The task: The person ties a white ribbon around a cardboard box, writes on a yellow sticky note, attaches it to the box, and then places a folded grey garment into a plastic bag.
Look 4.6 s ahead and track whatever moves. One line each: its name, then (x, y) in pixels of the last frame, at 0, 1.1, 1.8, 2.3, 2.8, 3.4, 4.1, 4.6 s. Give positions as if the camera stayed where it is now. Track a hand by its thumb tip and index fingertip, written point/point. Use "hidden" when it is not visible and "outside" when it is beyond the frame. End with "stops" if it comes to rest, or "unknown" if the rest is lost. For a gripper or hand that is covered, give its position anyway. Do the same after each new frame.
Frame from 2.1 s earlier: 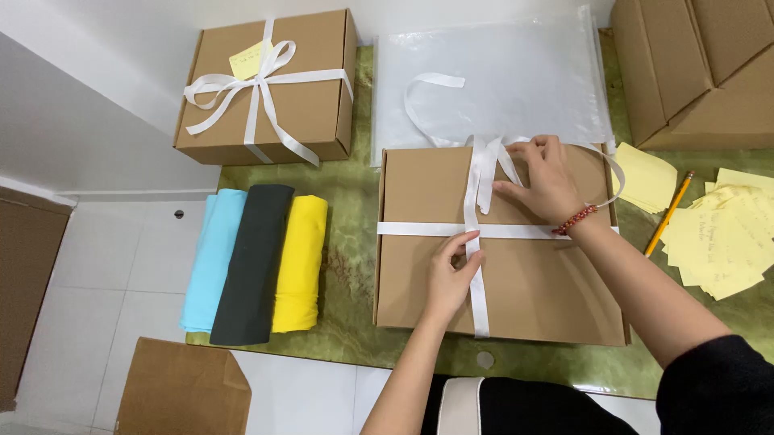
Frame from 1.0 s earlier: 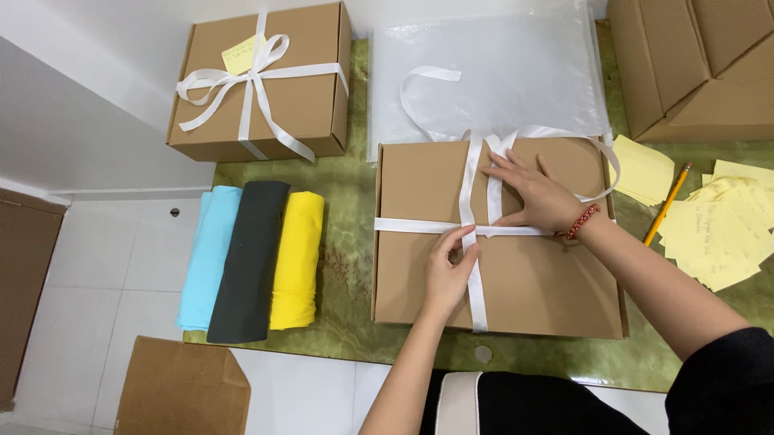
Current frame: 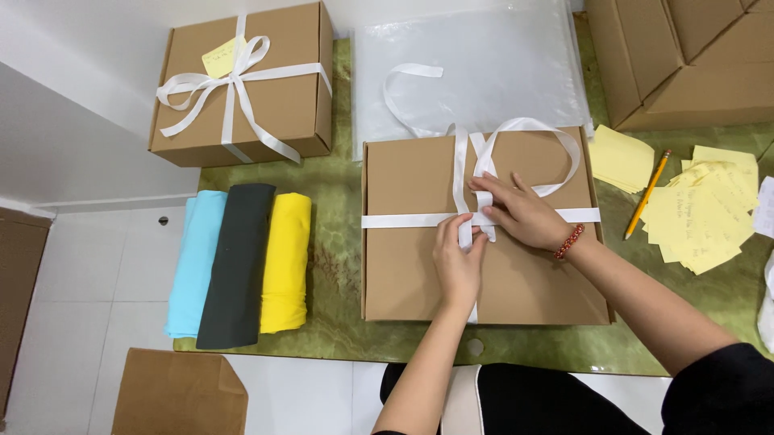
left hand: (485, 239)/(472, 217) (452, 239)/(457, 221) (464, 266)/(452, 224) (457, 256)/(452, 223) (462, 264)/(449, 222) (460, 269)/(454, 225) (462, 267)/(461, 234) (457, 263)/(458, 229)
right hand: (485, 211)/(471, 182) (490, 268)/(483, 263) (475, 279)/(497, 269) (494, 346)/(485, 352) (491, 354)/(497, 363) (464, 250)/(476, 252) (483, 261)/(482, 269) (472, 279)/(481, 283)

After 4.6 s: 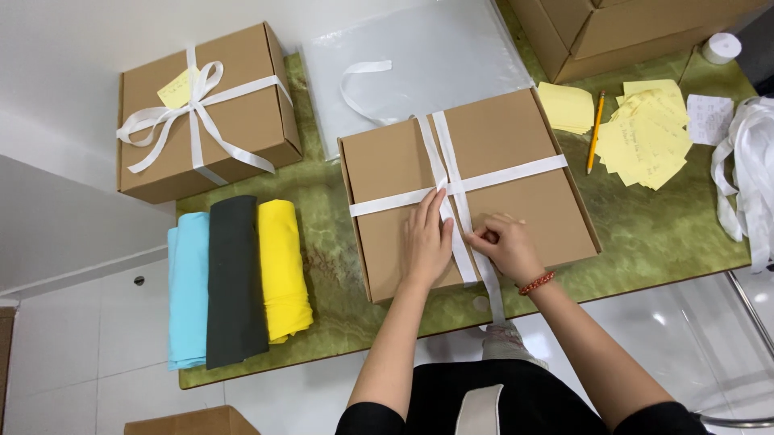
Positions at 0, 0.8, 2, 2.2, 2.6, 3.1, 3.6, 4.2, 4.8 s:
white ribbon: (456, 188) (445, 194) (448, 209) (452, 207) (453, 206) (457, 204) (458, 203) (460, 198) (460, 196)
left hand: (449, 222)/(444, 190) (418, 172)/(434, 172) (419, 207)/(430, 199) (414, 194)/(423, 186) (427, 203)/(438, 194) (439, 210)/(453, 205) (471, 273)/(478, 271) (445, 243)/(442, 230) (446, 249)/(447, 229)
right hand: (467, 236)/(476, 238) (430, 219)/(425, 231) (448, 309)/(438, 313) (446, 308)/(438, 290) (432, 270)/(428, 275) (456, 258)/(440, 248) (454, 224)/(451, 232) (456, 276)/(458, 285) (449, 266)/(449, 278)

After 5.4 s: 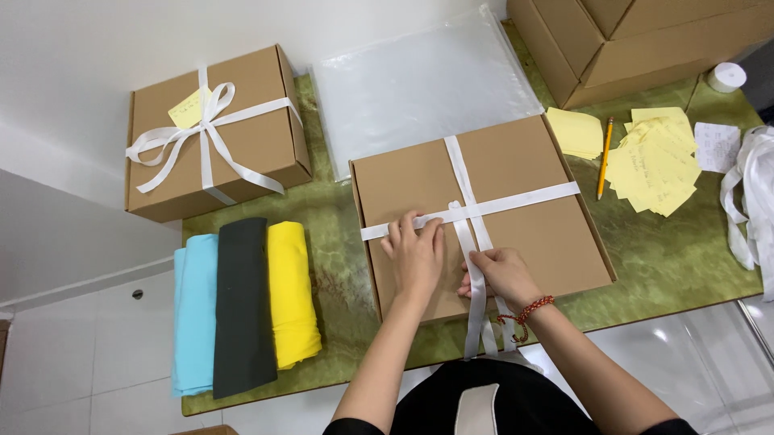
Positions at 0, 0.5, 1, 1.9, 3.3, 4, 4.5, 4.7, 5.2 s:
white ribbon: (472, 211) (468, 210) (462, 213) (465, 207) (465, 212) (458, 211) stops
left hand: (440, 233)/(441, 226) (446, 197)/(438, 190) (456, 153)/(426, 130) (464, 163)/(460, 167) (456, 181)/(448, 183) (477, 239)/(465, 235) (485, 244)/(462, 233) stops
right hand: (471, 253)/(462, 270) (454, 236)/(455, 250) (446, 166)/(450, 167) (450, 103)/(452, 101) (447, 160)/(444, 156) (442, 186)/(446, 180) (434, 206)/(444, 198) (434, 203)/(443, 171) (428, 176)/(437, 170)

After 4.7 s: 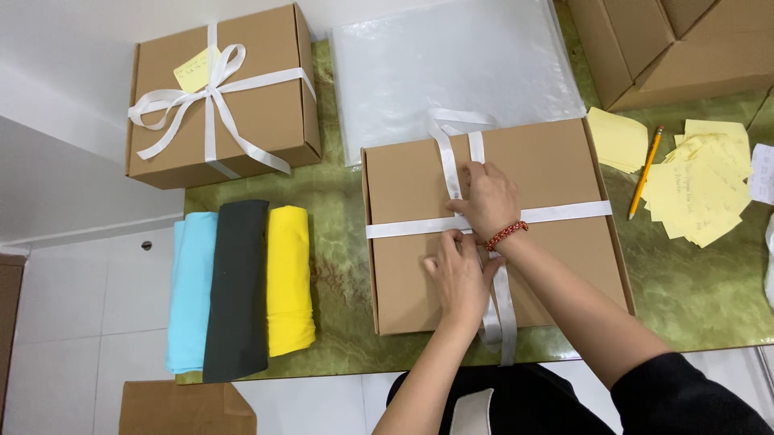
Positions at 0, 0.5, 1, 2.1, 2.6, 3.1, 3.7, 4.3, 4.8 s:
white ribbon: (466, 222) (471, 224) (477, 221) (478, 220) (480, 219) (474, 221) (471, 225) (480, 232) (479, 234)
left hand: (500, 263)/(476, 248) (501, 264)/(479, 250) (500, 265)/(482, 248) (501, 237)/(491, 244) (486, 241)/(487, 248) (476, 245)/(456, 221) (465, 245)/(464, 217) (452, 245)/(466, 214) (456, 251)/(466, 223)
right hand: (449, 206)/(463, 172) (446, 177)/(457, 171) (457, 171)/(467, 168) (456, 167)/(466, 164) (460, 164)/(471, 164) (462, 162)/(472, 164) (498, 172)/(506, 180) (670, 305)/(678, 315) (507, 268)/(534, 242)

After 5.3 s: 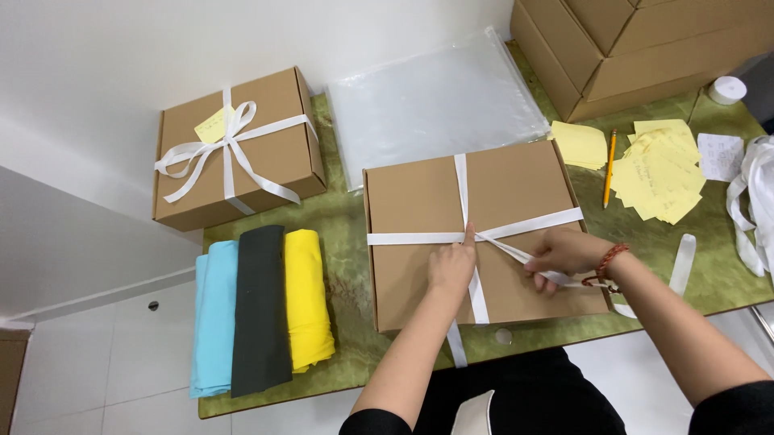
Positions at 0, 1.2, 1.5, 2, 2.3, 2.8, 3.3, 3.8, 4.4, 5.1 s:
left hand: (460, 254)/(467, 228) (429, 241)/(420, 247) (355, 248)/(346, 251) (431, 236)/(423, 237) (446, 239)/(439, 239) (429, 212)/(425, 223) (422, 180)/(428, 198) (461, 202)/(466, 206) (475, 230)/(484, 210) (475, 219)/(478, 212)
right hand: (528, 270)/(531, 283) (484, 239)/(495, 258) (483, 235)/(496, 254) (480, 233)/(496, 254) (482, 231)/(497, 250) (528, 199)/(530, 221) (542, 182)/(533, 202) (498, 216)/(494, 231) (477, 217)/(468, 224) (486, 226)/(483, 220)

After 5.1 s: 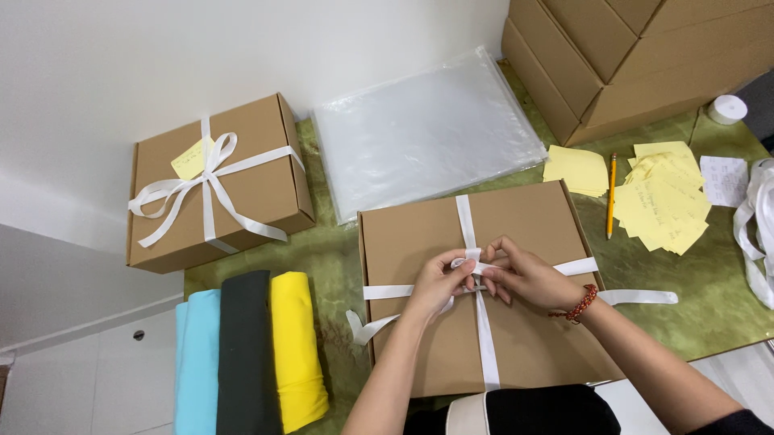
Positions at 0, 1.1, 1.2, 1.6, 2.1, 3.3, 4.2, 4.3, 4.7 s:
white ribbon: (475, 272) (482, 277) (484, 277) (479, 273) (480, 274) (475, 276) (469, 289) (471, 290) (473, 296)
left hand: (475, 261)/(477, 251) (467, 283)/(487, 285) (467, 284)/(483, 285) (468, 281)/(477, 279) (470, 279)/(477, 275) (404, 276)/(411, 266) (451, 300)/(447, 296) (449, 304)/(443, 303) (470, 402)/(463, 398)
right hand: (488, 271)/(484, 264) (497, 260)/(493, 252) (497, 258)/(493, 251) (493, 267)/(486, 265) (484, 275)/(482, 270) (551, 269)/(549, 267) (517, 339)/(511, 326) (520, 359)/(507, 347) (526, 386)/(511, 372)

